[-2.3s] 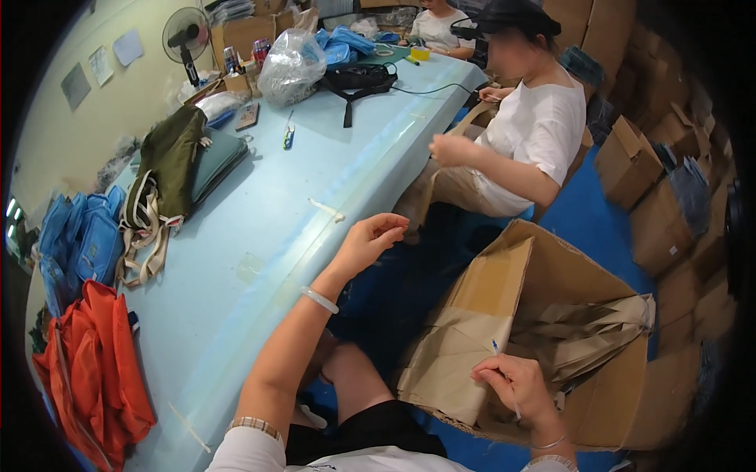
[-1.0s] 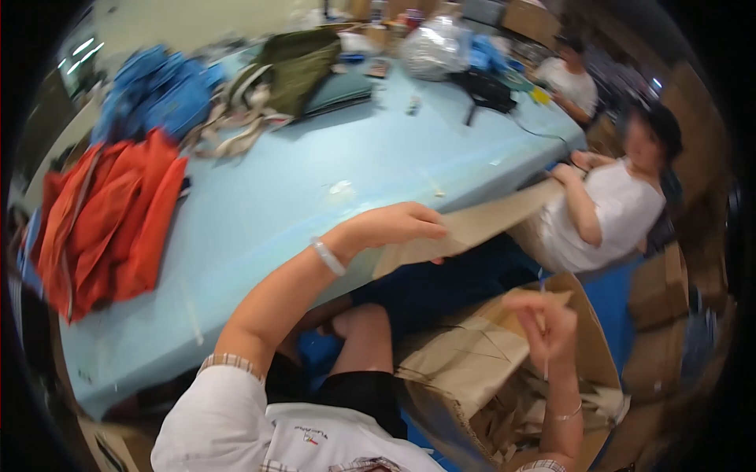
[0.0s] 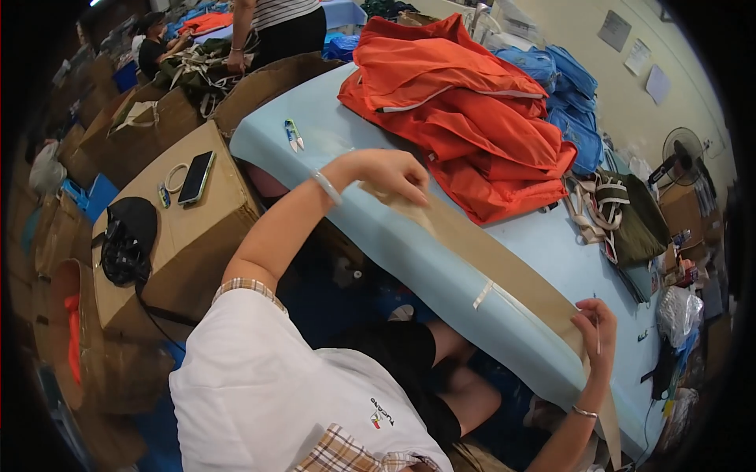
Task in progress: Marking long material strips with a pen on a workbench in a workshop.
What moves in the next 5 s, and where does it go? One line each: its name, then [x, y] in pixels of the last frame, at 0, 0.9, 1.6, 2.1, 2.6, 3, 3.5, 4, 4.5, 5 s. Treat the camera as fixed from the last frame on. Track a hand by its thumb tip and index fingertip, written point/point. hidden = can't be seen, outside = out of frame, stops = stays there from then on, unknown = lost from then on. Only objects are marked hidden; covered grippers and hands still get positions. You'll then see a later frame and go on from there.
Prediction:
thin pen with blue tip: [598, 328] [536, 284] [520, 292] [522, 307] [524, 323] [525, 323] [540, 308] [524, 297] [528, 310] [543, 338]
long beige fabric strip: [520, 277] [498, 268] [575, 334] [549, 307] [505, 273] [502, 270] [534, 289] [576, 336] [541, 302] [506, 274]
left hand: [424, 211]/[413, 208] [401, 185]/[410, 172] [419, 240]/[439, 232] [413, 245]/[433, 235] [404, 232]/[417, 217] [365, 186]/[369, 172] [452, 234]/[465, 222] [468, 273]/[481, 269] [472, 280]/[484, 275] [475, 284]/[486, 275]
right hand: [575, 318]/[579, 306] [516, 285]/[525, 276] [501, 296]/[512, 294] [503, 304]/[509, 297] [517, 310]/[520, 307] [519, 309]/[521, 305] [518, 313]/[523, 308] [504, 303]/[511, 303] [507, 316]/[512, 310] [531, 305]/[533, 288]

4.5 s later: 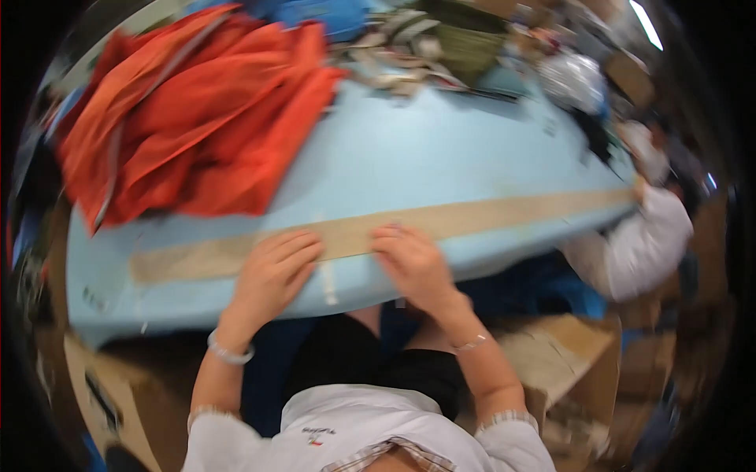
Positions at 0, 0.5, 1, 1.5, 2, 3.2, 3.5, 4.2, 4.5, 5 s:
thin pen with blue tip: [396, 230] [435, 254] [370, 220] [350, 217] [349, 217] [348, 222] [348, 227] [351, 239] [352, 247] [373, 237]
long beige fabric strip: [396, 227] [324, 247] stops
right hand: [381, 255]/[379, 247] [392, 231]/[377, 213] [344, 219]/[345, 217] [337, 218]/[343, 217] [335, 218]/[342, 217] [335, 224]/[341, 221] [334, 228]/[340, 225] [340, 241]/[345, 237] [341, 247]/[345, 243] [357, 239]/[362, 236]

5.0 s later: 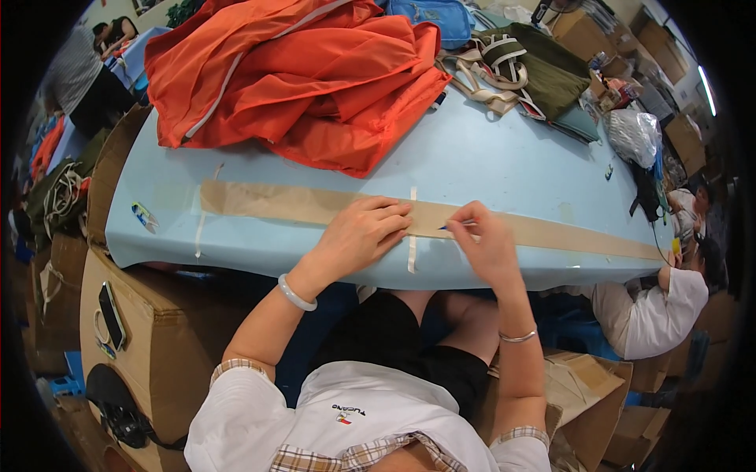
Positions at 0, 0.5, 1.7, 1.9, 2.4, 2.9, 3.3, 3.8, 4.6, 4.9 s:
thin pen with blue tip: [463, 225] [632, 248] [608, 241] [610, 236] [606, 236] [605, 237] [606, 240] [611, 248] [619, 258] [594, 263]
left hand: [402, 233]/[406, 220] [382, 232]/[389, 219] [587, 249]/[590, 245] [588, 250]/[591, 247] [590, 249]/[592, 245] [592, 250]/[594, 245] [592, 249]/[594, 245] [592, 249]/[594, 245] [590, 248]/[594, 241] [585, 249]/[595, 233]
right hand: [448, 224]/[453, 222] [631, 241]/[629, 243] [607, 236]/[606, 239] [608, 232]/[607, 235] [604, 232]/[603, 235] [603, 233]/[602, 235] [603, 236]/[603, 238] [604, 246]/[605, 247] [618, 247]/[616, 241] [599, 252]/[599, 251]

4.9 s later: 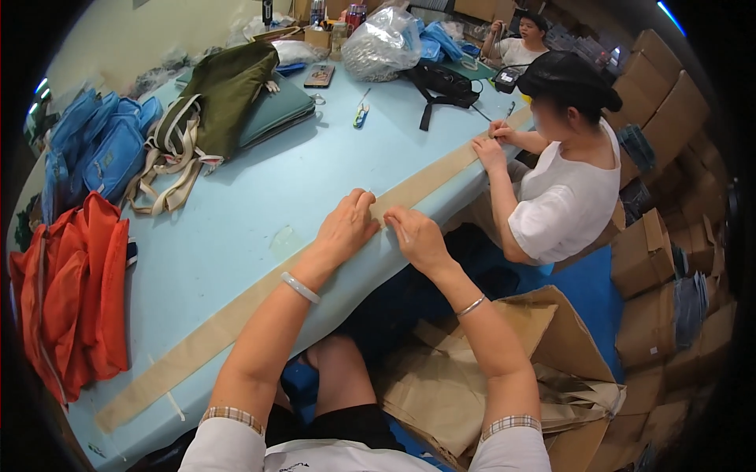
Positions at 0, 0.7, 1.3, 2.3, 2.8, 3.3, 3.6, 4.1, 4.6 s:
thin pen with blue tip: [395, 234] [412, 212] [397, 226] hidden hidden hidden hidden hidden [578, 429]
long beige fabric strip: [305, 257] [252, 303] [287, 282] [599, 390] [506, 428] [547, 446] [544, 419] [536, 413] [545, 424]
left hand: [376, 226]/[373, 201] [244, 326]/[224, 303] [229, 329]/[225, 325] [500, 413]/[508, 396] [435, 418]/[444, 410] [527, 464]/[537, 437] [483, 423]/[497, 402] [502, 398]/[510, 384] [514, 370]/[510, 360]
right hand: [390, 219]/[391, 216] [400, 200]/[399, 199] [380, 216]/[383, 209] unknown

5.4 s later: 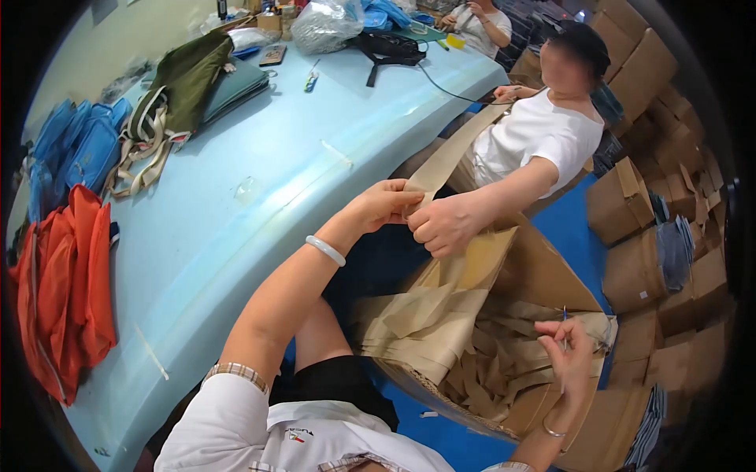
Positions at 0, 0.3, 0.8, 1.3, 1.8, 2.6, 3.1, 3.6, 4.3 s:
thin pen with blue tip: [565, 333] [493, 192] [369, 134] [244, 179] [168, 259] hidden hidden [206, 300] [204, 310]
long beige fabric strip: [446, 159] [399, 162] [316, 199] [161, 296] [150, 323] [201, 276] [218, 262] [161, 326] [171, 317]
left hand: [421, 193]/[423, 194] [378, 185]/[387, 180] [273, 245]/[276, 231] [113, 365]/[115, 363] [100, 399]/[105, 401] [107, 406]/[103, 408] [106, 415]/[102, 416] [101, 401]/[98, 405] [141, 375]/[131, 355]
right hand: [542, 336]/[559, 338] [450, 178]/[476, 175] [340, 166]/[344, 134] [229, 209]/[226, 186] [166, 282]/[160, 267] [178, 305]/[175, 304] [184, 311]/[179, 309] [193, 297]/[184, 297] [191, 301]/[181, 302]

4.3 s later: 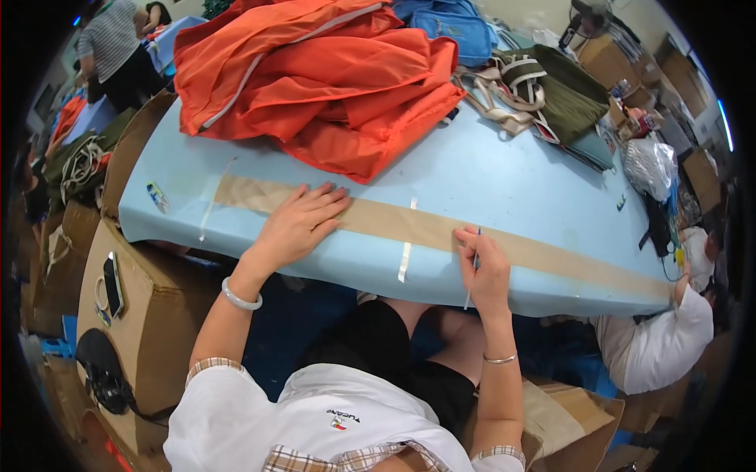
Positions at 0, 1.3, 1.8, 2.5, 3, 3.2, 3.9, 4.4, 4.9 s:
thin pen with blue tip: [474, 267] [450, 272] [454, 264] [443, 219] [445, 218] [445, 218] [445, 215] [445, 220] [443, 229]
long beige fabric strip: [437, 232] [455, 233] [421, 229] stops
left hand: [333, 222]/[346, 198] [378, 234]/[393, 214] [396, 241]/[407, 227] stops
right hand: [468, 247]/[465, 239] [443, 254]/[436, 244] [442, 248]/[443, 239] [430, 214]/[432, 216] [431, 215]/[436, 216] [431, 214]/[435, 216] [429, 213]/[434, 215] [427, 219]/[434, 220] [425, 228]/[431, 228]

